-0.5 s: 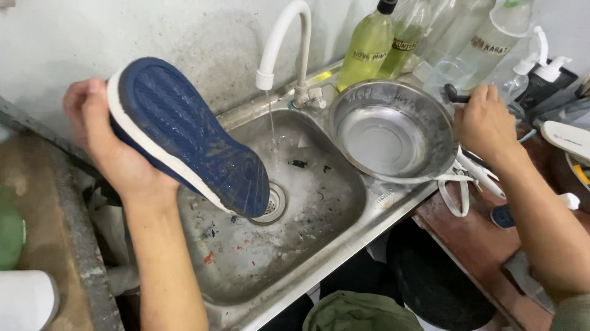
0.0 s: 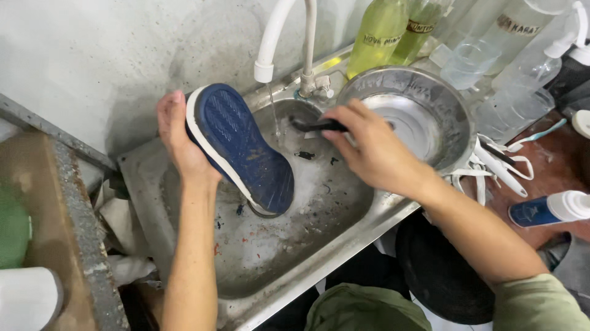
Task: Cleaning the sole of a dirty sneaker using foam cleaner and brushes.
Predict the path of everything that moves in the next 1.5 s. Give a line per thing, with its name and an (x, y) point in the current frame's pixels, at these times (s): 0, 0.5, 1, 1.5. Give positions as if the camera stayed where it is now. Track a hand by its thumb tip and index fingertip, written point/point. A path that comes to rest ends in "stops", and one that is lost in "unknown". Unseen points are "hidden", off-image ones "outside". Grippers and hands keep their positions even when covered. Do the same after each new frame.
navy-soled sneaker with white trim: (242, 149) (270, 146) (268, 144) (266, 140)
small black scrub brush: (318, 125) (298, 120) (287, 136) (288, 144)
left hand: (181, 100)/(183, 108) (235, 109)/(233, 113) (232, 109)/(231, 115) (230, 102)/(228, 109)
right hand: (326, 140)/(323, 128) (298, 138)/(302, 133) (294, 153)/(295, 154) (297, 158)/(294, 154)

